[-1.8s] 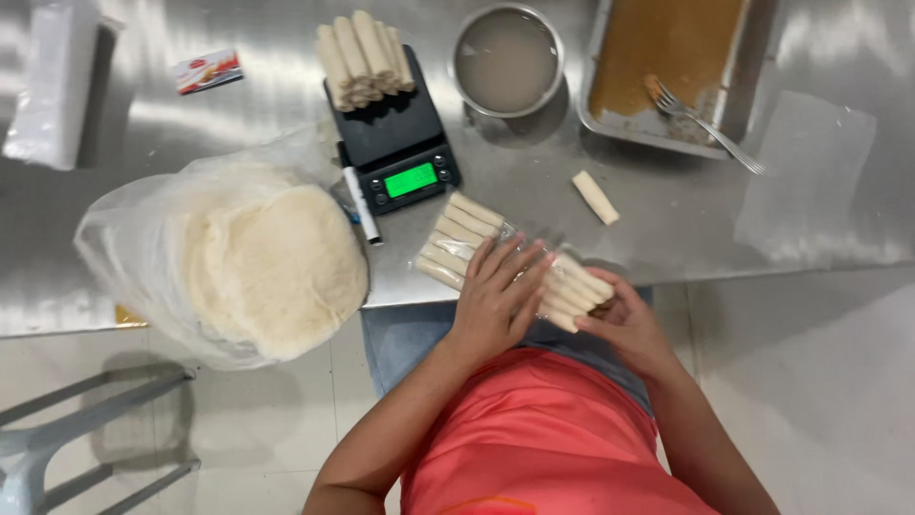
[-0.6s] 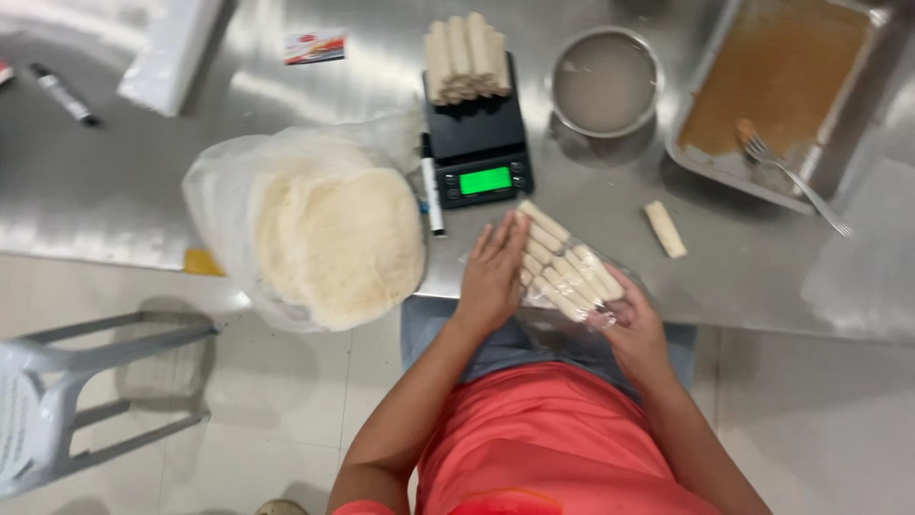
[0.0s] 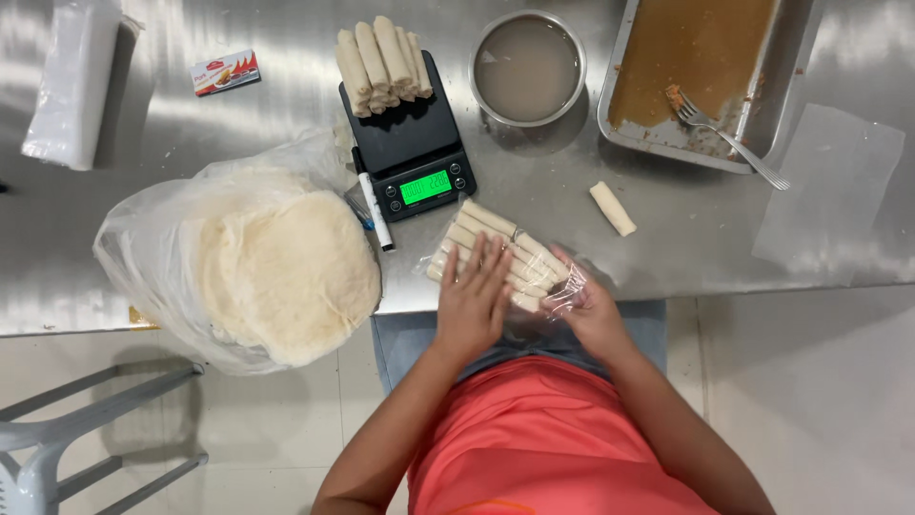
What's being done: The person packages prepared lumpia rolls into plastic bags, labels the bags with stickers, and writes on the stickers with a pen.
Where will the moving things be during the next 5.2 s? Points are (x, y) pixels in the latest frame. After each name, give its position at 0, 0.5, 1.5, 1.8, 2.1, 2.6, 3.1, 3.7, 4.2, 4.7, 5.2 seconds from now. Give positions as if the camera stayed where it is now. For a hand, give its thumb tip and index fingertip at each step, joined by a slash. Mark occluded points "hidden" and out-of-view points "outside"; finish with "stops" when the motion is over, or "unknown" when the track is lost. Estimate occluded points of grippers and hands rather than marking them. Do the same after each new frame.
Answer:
clear plastic bag of lumpia rolls: (497, 263) (500, 258) (535, 225) (530, 230) (530, 232) (535, 240) (529, 256) (537, 260) outside outside outside
single lumpia roll: (612, 209) (612, 209) (608, 321) (546, 309) (519, 281) (517, 277) hidden hidden hidden hidden hidden
handful of lumpia rolls: (532, 272) (532, 267) (549, 251) (549, 251) (549, 251) hidden hidden hidden hidden hidden hidden
left hand: (513, 288)/(513, 250) (534, 302)/(549, 270) (559, 335)/(539, 291) (548, 326)/(545, 316) (547, 326)/(541, 321) (522, 259)/(534, 230) (555, 285)/(562, 246) (532, 283)/(570, 245) (459, 268)/(468, 241) stops
right hand: (536, 300)/(555, 243) (567, 303)/(570, 263) (625, 332)/(614, 319) (571, 331)/(560, 309) (541, 306)/(533, 291) (581, 309)/(578, 285) (631, 261)/(603, 246) (575, 318)/(565, 321) outside outside (861, 176)/(874, 164)

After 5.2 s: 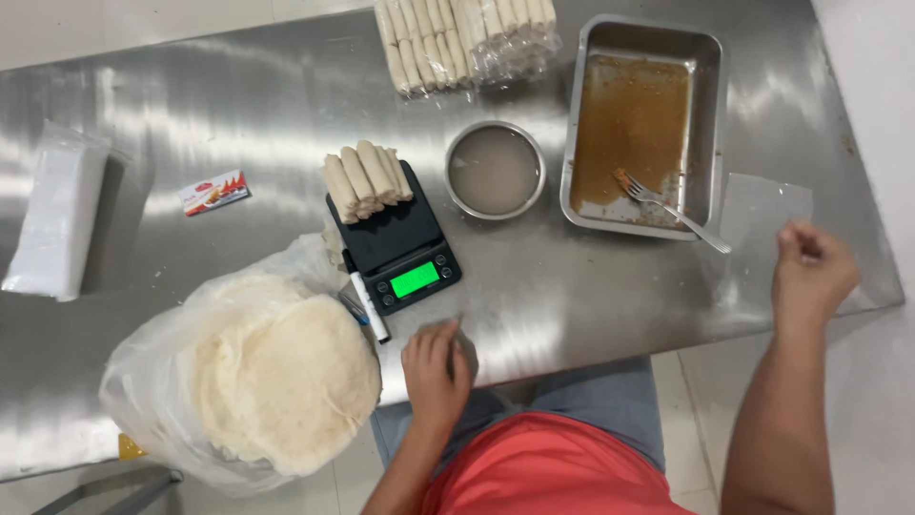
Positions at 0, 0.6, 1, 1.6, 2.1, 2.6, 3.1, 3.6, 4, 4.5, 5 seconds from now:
clear plastic bag: (765, 243) (559, 342) (515, 375) (530, 402) (559, 417) (513, 376) (526, 356) (522, 361) (517, 357) (454, 337) (454, 337)
left hand: (456, 346)/(458, 326) (560, 332)/(556, 295) (520, 389)/(521, 379) (530, 404)/(531, 378) (574, 441)/(602, 384) (600, 453)/(625, 390) (602, 419)/(611, 382) (615, 408)/(612, 406) (553, 374)/(575, 345) (381, 241)/(336, 164) (379, 204)/(329, 126)
right hand: (788, 231)/(795, 220) (541, 389)/(544, 374) (520, 371)/(515, 375) (538, 396)/(522, 399) (557, 423)/(534, 414) (547, 358)/(506, 337) (519, 327)/(530, 295) (513, 343)/(486, 334) (541, 344)/(516, 321) (435, 209)/(421, 176) (384, 205)/(356, 129)

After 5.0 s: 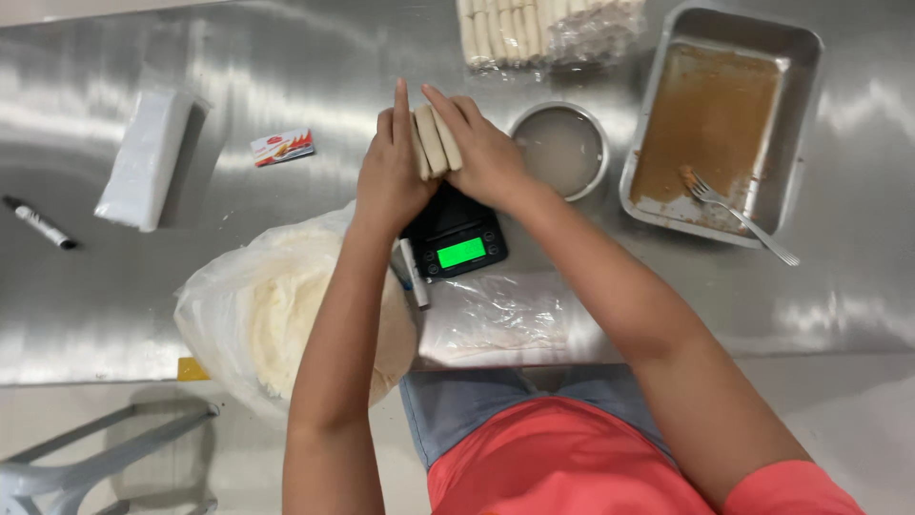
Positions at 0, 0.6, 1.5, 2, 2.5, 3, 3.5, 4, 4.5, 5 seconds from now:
pile of lumpia rolls: (435, 140) (632, 283) (621, 284) stops
row of five lumpia rolls: hidden hidden (619, 308) (608, 331) (543, 317) (586, 339) (571, 323) (590, 340) (575, 325) (596, 337)
left hand: (441, 173)/(405, 90) (629, 292)/(593, 234) (629, 325)/(614, 293) (619, 345)/(608, 314) (570, 298)/(568, 286) (614, 331)/(607, 320) (585, 301)/(594, 293) (622, 347)/(607, 355) (606, 321)/(602, 314) (621, 346)/(605, 356)
right hand: (446, 174)/(430, 95) (640, 317)/(667, 261) (635, 330)/(648, 300) (603, 363)/(636, 320) (612, 299)/(623, 279) (610, 354)/(611, 330) (667, 297)/(681, 275) (616, 357)/(625, 329) (651, 296)/(657, 277) (626, 353)/(636, 324)

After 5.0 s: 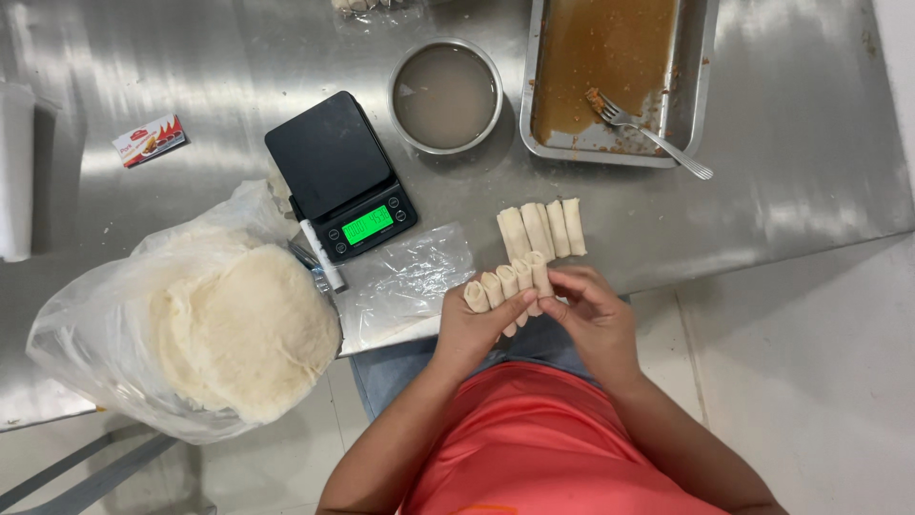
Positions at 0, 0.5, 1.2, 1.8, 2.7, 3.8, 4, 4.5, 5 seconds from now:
clear plastic bag: (409, 280) (409, 280) (420, 296) (454, 283) (470, 286) (455, 272) (446, 270) (439, 268) (447, 278)
row of five lumpia rolls: (509, 289) (528, 287) (502, 310) (458, 289) (451, 277) (433, 255) stops
single lumpia roll: hidden hidden hidden hidden hidden hidden (515, 235) (525, 268) (459, 317)
left hand: (536, 294)/(521, 307) (542, 274)/(541, 271) (492, 324)/(493, 310) (538, 351)/(542, 336) (416, 315)/(428, 319) (420, 269)/(401, 290) (514, 245)/(484, 238) (527, 281)/(480, 213) (487, 332)/(493, 333)
right hand: (541, 301)/(548, 269) (544, 323)/(559, 252) (507, 360)/(516, 287) (471, 326)/(482, 256) (491, 313)/(495, 260) (457, 325)/(449, 294) (492, 347)/(486, 330) (530, 294)/(544, 264) (486, 330)/(474, 303)

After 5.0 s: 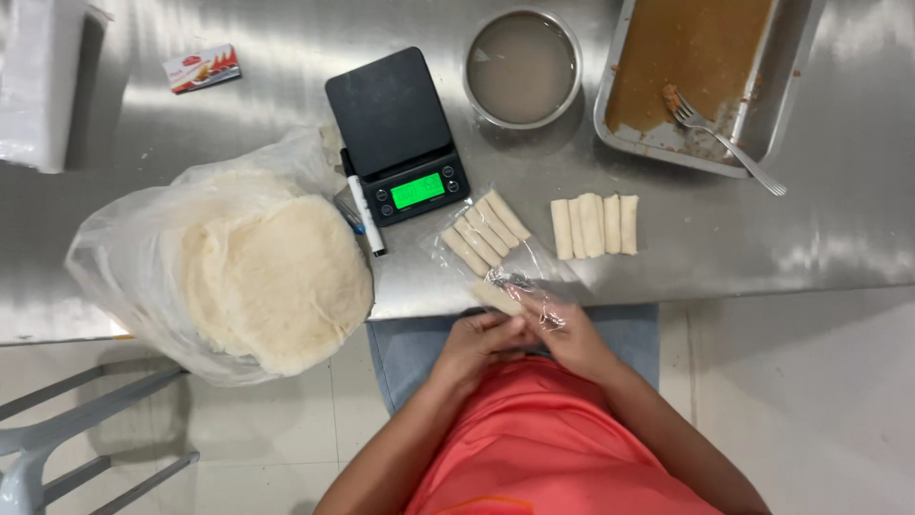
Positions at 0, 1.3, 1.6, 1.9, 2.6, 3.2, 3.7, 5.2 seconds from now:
clear plastic bag: (497, 255) (506, 253) (523, 250) stops
single lumpia roll: (496, 298) (478, 287) hidden hidden hidden hidden hidden hidden
bunch of lumpia rolls: hidden hidden hidden hidden (582, 250) (535, 254) (556, 279) (528, 265)
left hand: (525, 316)/(525, 319) (499, 270)/(523, 240) (541, 210)/(544, 171) (596, 233)/(572, 181) (592, 271)/(586, 236) (552, 227)/(567, 221) (603, 292)/(598, 244) (560, 247)/(556, 243)
right hand: (524, 313)/(515, 285) (536, 300)/(516, 279) (627, 245)/(631, 236) (633, 235)/(648, 217) (580, 287)/(609, 244) (630, 231)/(636, 207) (583, 302)/(589, 274) (598, 238)/(605, 218)

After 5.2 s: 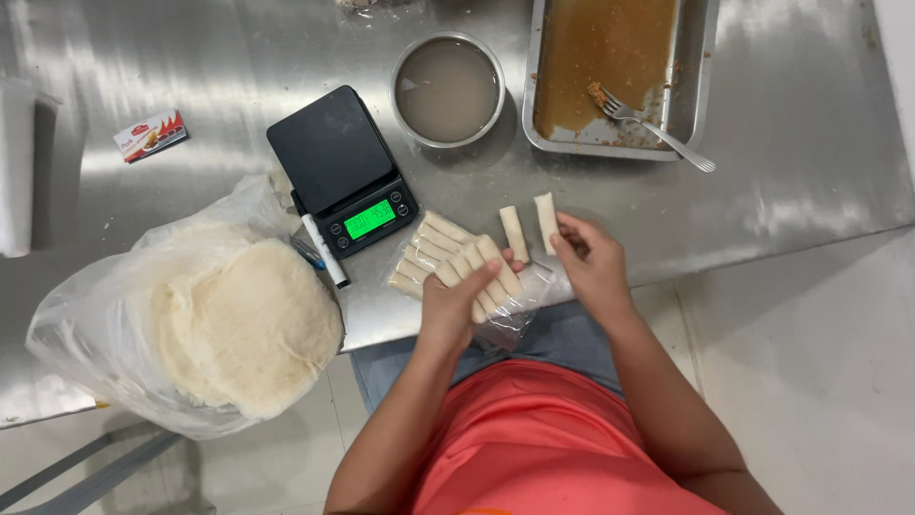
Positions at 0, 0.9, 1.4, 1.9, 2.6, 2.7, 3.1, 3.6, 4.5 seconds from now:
clear plastic bag: (446, 263) (446, 263) (446, 263) (476, 280) (466, 277) (465, 274) (456, 271) (458, 269) (478, 242)
row of five lumpia rolls: (429, 250) (429, 250) (429, 250) (446, 250) (441, 256) (441, 251) (429, 247) (429, 253) (458, 217)
bunch of lumpia rolls: (479, 278) (494, 384) (538, 375) (529, 318) (493, 282) (488, 278) (487, 285) (485, 283) (503, 256)
single lumpia roll: (513, 233) (513, 233) (513, 233) (513, 233) (513, 233) (513, 233) (513, 233) (513, 233) (522, 315)
left hand: (505, 256)/(504, 252) (528, 347)/(520, 334) (505, 401)/(527, 384) (438, 274)/(424, 226) (435, 278)/(417, 234) (439, 280)/(423, 236) (464, 296)/(465, 255) (491, 322)/(505, 282) (511, 324)/(511, 315)
right hand: (550, 240)/(555, 219) (530, 377)/(513, 316) (561, 386)/(535, 330) (544, 345)/(556, 284) (499, 312)/(516, 253) (496, 312)/(512, 252) (494, 315)/(505, 256) (534, 296)/(529, 290) (543, 325)/(535, 308)

